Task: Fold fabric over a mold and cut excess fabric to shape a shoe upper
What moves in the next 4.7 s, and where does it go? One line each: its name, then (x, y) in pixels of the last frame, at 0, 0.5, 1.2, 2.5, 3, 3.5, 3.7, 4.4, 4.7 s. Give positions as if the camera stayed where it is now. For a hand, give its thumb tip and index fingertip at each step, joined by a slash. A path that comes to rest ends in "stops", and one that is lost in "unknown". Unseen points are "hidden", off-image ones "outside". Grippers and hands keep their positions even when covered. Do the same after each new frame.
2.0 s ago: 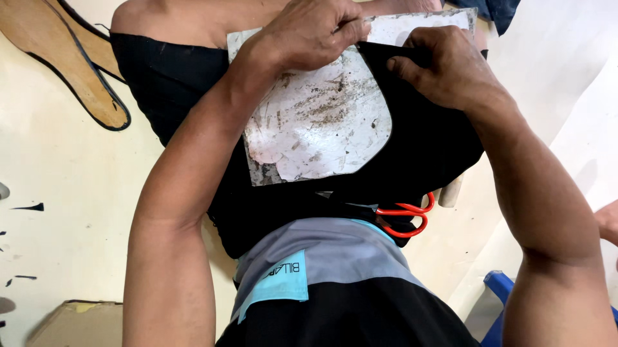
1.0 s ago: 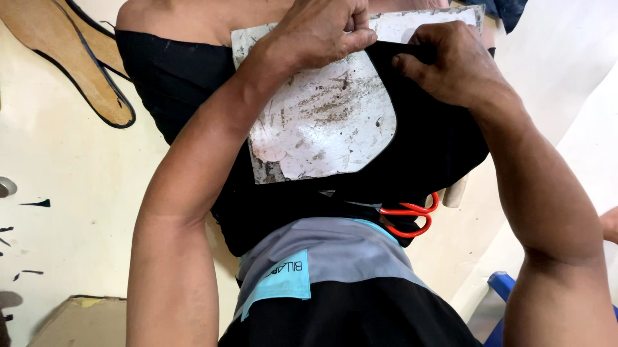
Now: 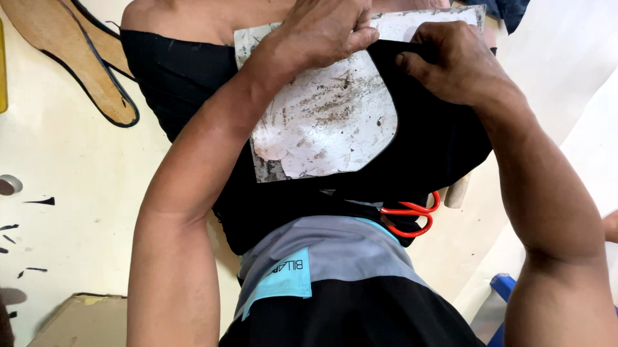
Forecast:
black fabric shoe upper: (433, 128) (434, 127) (435, 129) (436, 130) (427, 118) (428, 118) (429, 119) (423, 123) (420, 118)
left hand: (374, 35)/(355, 38) (372, 33)/(352, 38) (371, 37)/(355, 34) (366, 106)/(378, 59) (365, 93)/(368, 43) (374, 129)/(389, 74) (373, 127)/(387, 73) (391, 141)/(373, 70) (391, 143)/(378, 71)
right hand: (403, 59)/(422, 66) (403, 57)/(429, 65) (400, 59)/(425, 66) (409, 89)/(419, 40) (397, 74)/(405, 21) (400, 72)/(410, 21) (404, 101)/(438, 33) (391, 98)/(406, 79) (400, 91)/(413, 74)

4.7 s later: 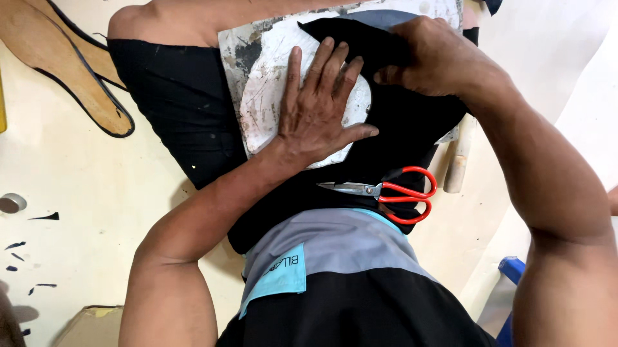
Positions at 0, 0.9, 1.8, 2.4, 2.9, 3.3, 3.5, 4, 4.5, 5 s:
black fabric shoe upper: (406, 102) (408, 101) (407, 96) (424, 65) (419, 58) (423, 50) (423, 48) (415, 53) (405, 51) (396, 48)
left hand: (379, 130)/(360, 60) (386, 129)/(358, 70) (384, 134)/(370, 79) (393, 119)/(368, 70) (394, 121)/(372, 73) (399, 120)/(371, 73) (400, 119)/(372, 73) (407, 116)/(368, 68) (402, 122)/(367, 78) (405, 122)/(367, 74)
right hand: (383, 78)/(395, 60) (392, 81)/(389, 60) (392, 87)/(401, 44) (484, 79)/(450, 25) outside (472, 1)/outside (456, 28)/outside (437, 87)/(444, 54) (414, 78)/(439, 92) (402, 80)/(432, 75)

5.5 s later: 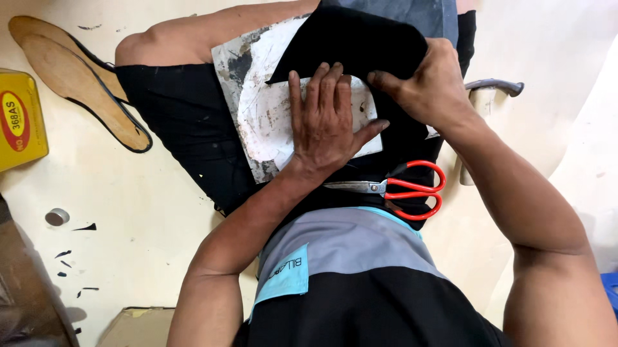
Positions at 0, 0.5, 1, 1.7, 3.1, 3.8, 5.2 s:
black fabric shoe upper: (365, 48) (361, 45) (363, 44) (360, 38) (337, 36) (337, 40) (337, 46)
left hand: (393, 121)/(344, 79) (392, 118)/(345, 80) (391, 118)/(357, 71) (389, 144)/(380, 80) (395, 129)/(372, 67) (380, 137)/(359, 79) (377, 138)/(377, 85)
right hand: (373, 74)/(392, 66) (381, 69)/(404, 72) (385, 59)/(410, 67) (381, 52)/(411, 60) (412, 68)/(414, 44) (380, 71)/(403, 61) (394, 91)/(413, 66)

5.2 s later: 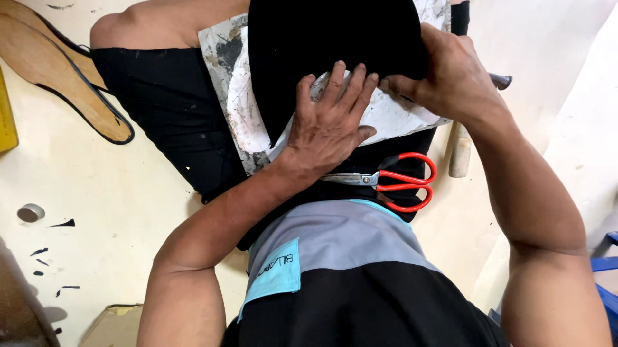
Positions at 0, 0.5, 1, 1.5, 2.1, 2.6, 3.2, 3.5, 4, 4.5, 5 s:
left hand: (373, 129)/(374, 74) (375, 133)/(377, 74) (377, 134)/(387, 80) (379, 139)/(391, 82) (382, 138)/(398, 84) (377, 133)/(376, 74) (363, 131)/(361, 71) (360, 128)/(361, 69) (354, 125)/(363, 68) (362, 129)/(376, 75) (372, 129)/(387, 74)
right hand: (390, 81)/(410, 56) (404, 81)/(415, 82) (403, 78)/(427, 81) (414, 91)/(436, 85) (423, 96)/(432, 81) (405, 79)/(430, 82) (405, 66)/(439, 71) (393, 60)/(429, 61) (396, 54)/(425, 59) (399, 51)/(424, 54) (407, 86)/(434, 61)

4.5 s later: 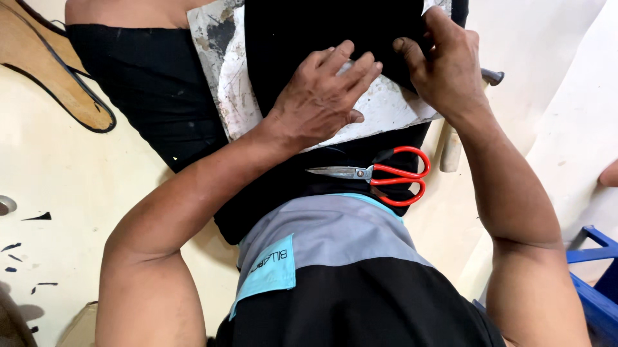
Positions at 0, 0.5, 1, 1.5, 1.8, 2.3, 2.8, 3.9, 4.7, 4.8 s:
black fabric shoe upper: (330, 19) (337, 22) (337, 22) (337, 20) (338, 22) (340, 19) (341, 20) (349, 1) (351, 10) (353, 11)
left hand: (361, 120)/(378, 64) (370, 121)/(389, 64) (377, 132)/(396, 68) (380, 135)/(402, 70) (386, 141)/(404, 76) (389, 143)/(411, 77) (396, 148)/(408, 76) (328, 74)/(336, 45) (384, 125)/(371, 71) (382, 131)/(379, 87)
right hand: (401, 40)/(426, 44) (407, 77)/(436, 52) (417, 84)/(435, 45) (427, 82)/(443, 47) (427, 81)/(445, 52) (430, 81)/(444, 57) (435, 89)/(443, 65) (358, 77)/(350, 47) (418, 61)/(443, 29) (407, 46)/(442, 3)

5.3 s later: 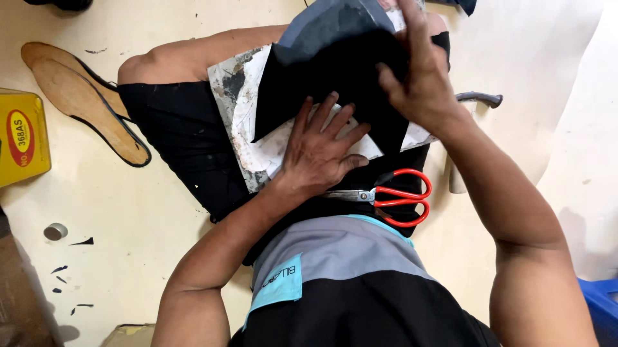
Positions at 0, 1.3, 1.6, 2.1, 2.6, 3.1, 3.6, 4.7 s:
black fabric shoe upper: (336, 67) (338, 74) (341, 64) (356, 82) (358, 77) (337, 69) (338, 71) (313, 55)
left hand: (368, 161)/(366, 126) (379, 194)/(401, 163) (376, 167)/(384, 136) (350, 150)/(347, 93) (351, 136)/(321, 57) (309, 104)/(282, 62) (308, 123)/(280, 74) (307, 94)/(297, 53)
right hand: (387, 69)/(392, 12) (383, 56)/outside (390, 53)/outside (403, 92)/(401, 62) (424, 56)/(453, 9) (333, 128)/(353, 66) (293, 87)/(309, 23) (324, 71)/(323, 18)

